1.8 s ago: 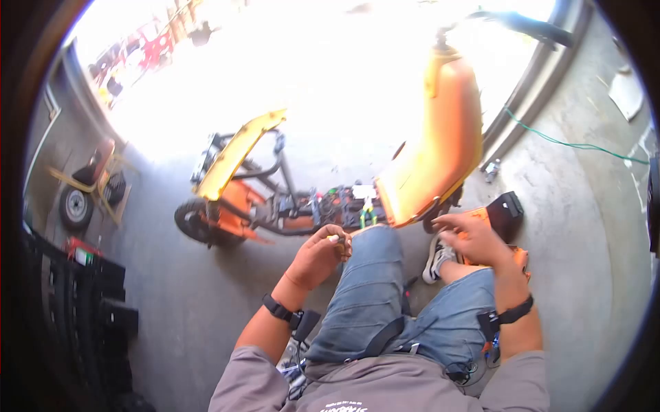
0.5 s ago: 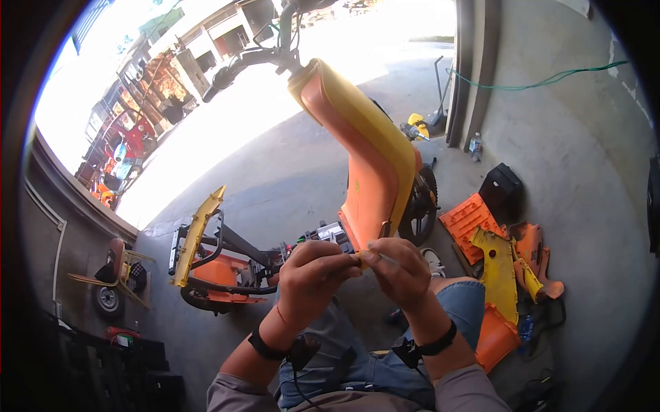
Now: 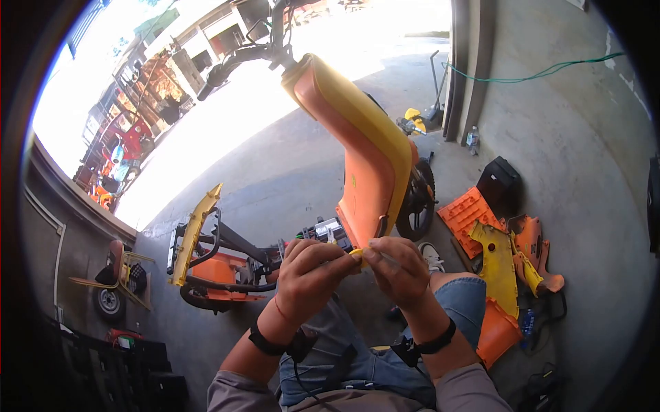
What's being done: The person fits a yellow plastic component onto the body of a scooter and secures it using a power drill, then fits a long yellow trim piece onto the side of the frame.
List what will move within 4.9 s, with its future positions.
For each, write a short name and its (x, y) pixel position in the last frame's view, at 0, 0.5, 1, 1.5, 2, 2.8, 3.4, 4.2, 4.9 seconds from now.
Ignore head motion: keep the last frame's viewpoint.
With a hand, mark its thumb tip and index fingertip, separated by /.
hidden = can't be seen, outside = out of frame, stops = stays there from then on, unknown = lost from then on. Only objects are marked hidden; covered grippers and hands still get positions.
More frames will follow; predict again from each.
small yellow plastic hook: (357, 254) (365, 254) (370, 252) (370, 251) (350, 198) (346, 232) (348, 224) (325, 237) (360, 223)
cordless power drill: (395, 313) (395, 313) (395, 313) (395, 313) (395, 313) (400, 302) (374, 290) (357, 238) (376, 227)
left hand: (350, 272)/(355, 258) (355, 270)/(359, 255) (342, 268)/(331, 239) (357, 259)/(366, 253) (340, 198)/(350, 189) (343, 228)/(347, 225) (350, 224)/(349, 217) (330, 245)/(325, 229) (349, 245)/(348, 221)
right hand: (367, 257)/(369, 252) (373, 251)/(375, 249) (376, 251)/(378, 250) (375, 252)/(379, 251) (406, 193)/(402, 187) (404, 314)/(409, 313) (372, 299)/(381, 299) (353, 270)/(354, 233) (368, 244)/(364, 225)

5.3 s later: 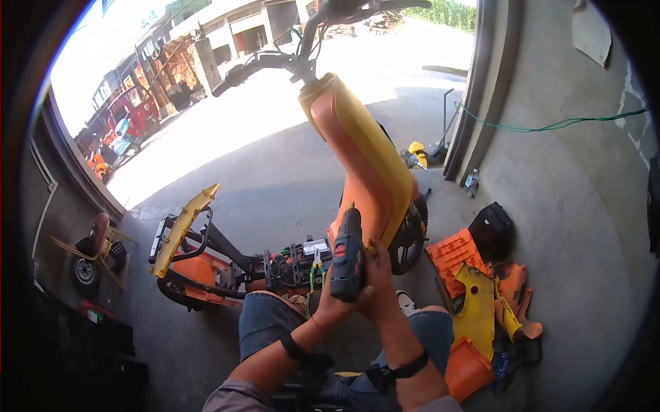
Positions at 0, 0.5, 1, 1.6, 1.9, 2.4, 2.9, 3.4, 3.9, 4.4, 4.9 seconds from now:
small yellow plastic hook: (371, 248) (406, 210) (300, 126) (289, 127) (295, 132) (297, 135) hidden hidden hidden hidden (304, 135)
cordless power drill: (348, 257) (282, 210) (241, 180) (256, 182) (260, 180) (268, 174) (261, 172) stops
left hand: (371, 288)/(352, 257) (300, 212)/(301, 205) (256, 183)/(259, 174) (270, 187)/(268, 176) (276, 186)/(272, 175) (281, 181)/(280, 171) (270, 176)/(270, 160) (273, 174)/(279, 165) stops
right hand: (348, 280)/(363, 246) (402, 219)/(411, 194) (300, 141)/(298, 119) (292, 126)/(286, 124) (296, 127)/(293, 128) (296, 129)/(293, 131) (296, 131)/(296, 132) (303, 132)/(303, 133) (303, 133)/(304, 133) (305, 131)/(304, 132) (306, 132)/(296, 132)

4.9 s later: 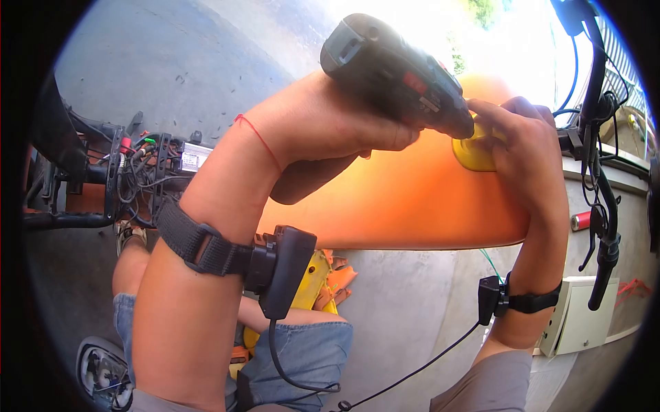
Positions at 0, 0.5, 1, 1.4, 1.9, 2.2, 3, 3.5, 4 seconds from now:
left hand: (420, 136)/(430, 112) (432, 141)/(432, 114) (427, 136)/(437, 88) (424, 140)/(435, 101) (428, 138)/(426, 116) (429, 138)/(425, 118) (423, 141)/(418, 122) (430, 139)/(426, 120) (431, 143)/(425, 119)
right hand: (487, 140)/(476, 104) (488, 139)/(477, 104) (486, 137)/(475, 106) (484, 137)/(476, 112) (488, 139)/(480, 122) (491, 135)/(478, 105) (493, 138)/(476, 120) stops

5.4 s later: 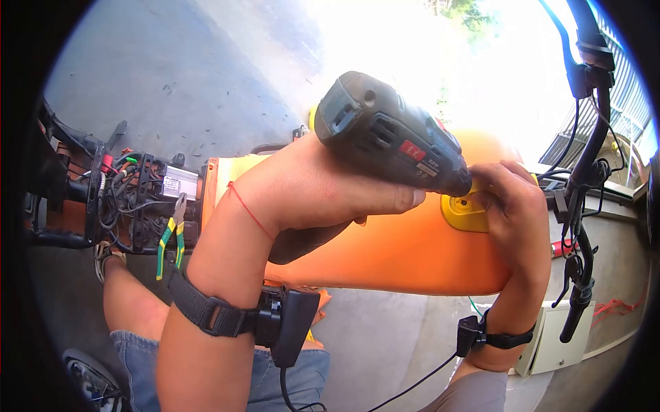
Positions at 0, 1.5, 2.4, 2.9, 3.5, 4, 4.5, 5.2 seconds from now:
small yellow plastic hook: (475, 186) (483, 192) hidden hidden hidden hidden (540, 245) (474, 330)
cordless power drill: (384, 142) (373, 148) (385, 119) (393, 137) (380, 135) (381, 144) (380, 140) (383, 145)
left hand: (427, 198)/(425, 160) (419, 198)/(414, 168) (424, 172)/(418, 128) (421, 185)/(417, 146) (422, 176)/(412, 151) (416, 188)/(408, 162) (416, 188)/(412, 143) (421, 197)/(413, 167)
right hand: (483, 193)/(476, 173) (484, 200)/(479, 174) (551, 255)/(539, 257) (540, 246)/(534, 222) (542, 222)/(541, 222) (545, 225)/(545, 226) (553, 228)/(536, 226) (493, 337)/(472, 308)

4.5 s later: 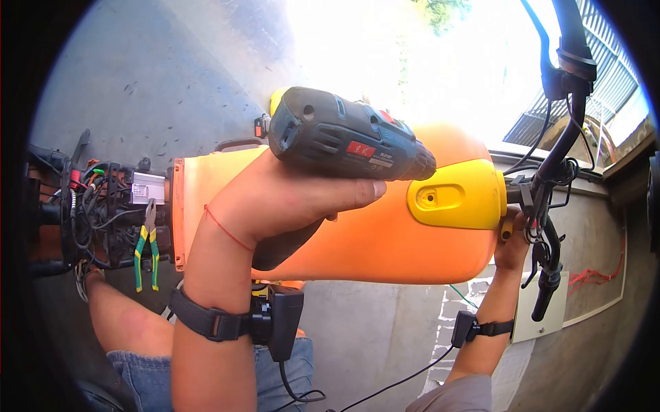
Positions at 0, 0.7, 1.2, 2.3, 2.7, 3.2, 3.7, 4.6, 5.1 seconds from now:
small yellow plastic hook: (506, 229) (447, 315) (388, 254) (379, 223) (380, 229) (449, 216) (446, 218) (451, 196) (438, 187)
cordless power drill: (345, 142) (348, 148) (340, 200) (328, 199) (340, 211) (340, 210) (324, 217) (372, 156) (359, 145)
left hand: (381, 191)/(377, 142) (387, 199)/(379, 167) (381, 249)/(373, 196) (356, 243)/(349, 205) (352, 248)/(361, 202) (353, 262)/(358, 208) (340, 268)/(344, 241) (376, 244)/(392, 191) (370, 216)/(382, 181)
right hand: (519, 213)/(502, 210) (464, 320)/(443, 294) (375, 273)/(390, 225) (367, 237)/(382, 219) (362, 233)/(380, 198) (421, 222)/(438, 198) (418, 226)/(440, 202) (463, 189)/(441, 168) (434, 192)/(426, 177)

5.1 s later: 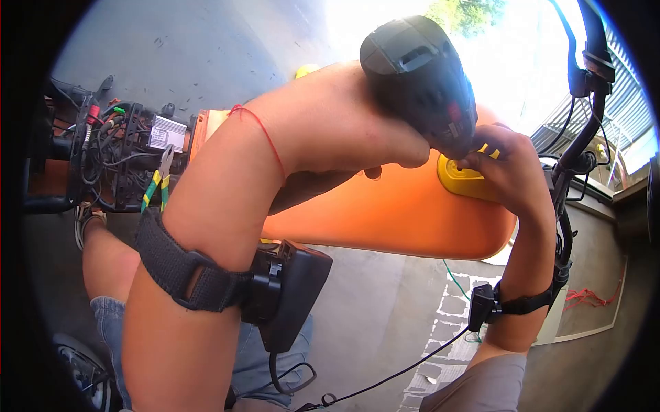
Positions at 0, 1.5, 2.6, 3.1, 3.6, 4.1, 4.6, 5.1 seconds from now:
small yellow plastic hook: (476, 154) (467, 155) (472, 159) (470, 170) stops
cordless power drill: (418, 88) (422, 104) (426, 108) (420, 108) (414, 116) (420, 123) stops
left hand: (423, 155)/(433, 129) (414, 159)/(434, 143) (416, 164)/(442, 147) (423, 165)/(435, 148) (406, 167)/(415, 154) (415, 171)/(421, 156) (415, 170)/(425, 159) (423, 169)/(420, 157)
right hand: (470, 162)/(463, 146) (467, 166)/(464, 142) (474, 168)/(470, 146) (503, 164)/(509, 144) (529, 220)/(525, 209) (536, 187)/(536, 170) (533, 185)/(532, 168) (537, 191)/(531, 178)

